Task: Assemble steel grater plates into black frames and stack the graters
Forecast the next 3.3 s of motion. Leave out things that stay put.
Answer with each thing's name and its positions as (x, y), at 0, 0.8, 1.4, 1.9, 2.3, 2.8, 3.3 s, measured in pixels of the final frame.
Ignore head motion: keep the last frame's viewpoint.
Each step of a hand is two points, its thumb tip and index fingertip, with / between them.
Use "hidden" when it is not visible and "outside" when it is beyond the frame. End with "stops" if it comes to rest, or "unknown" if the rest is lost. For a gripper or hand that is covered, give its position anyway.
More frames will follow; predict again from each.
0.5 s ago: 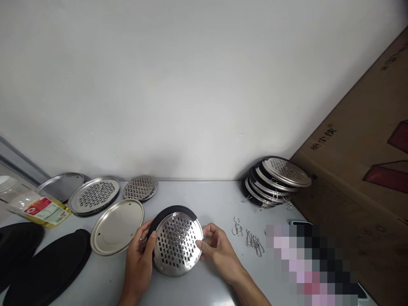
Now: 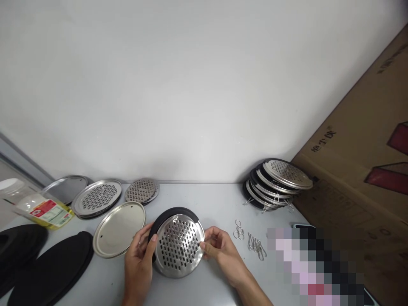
round perforated steel grater plate: (179, 245) (194, 243) (199, 255) (195, 269) (204, 272) (166, 255) (160, 255)
round perforated steel grater plate: hidden hidden hidden hidden hidden (221, 267) (229, 259)
round black grater frame: (171, 235) (163, 236) (178, 231) stops
left hand: (156, 232)/(152, 223) (153, 235)/(149, 223) (171, 251)/(169, 229) (200, 285)/(178, 231) (199, 278)/(188, 237) (152, 272)/(158, 234) (150, 255)/(147, 243)
right hand: (200, 240)/(206, 239) (212, 231)/(218, 237) (223, 237)/(221, 227) (211, 254)/(206, 238) unknown

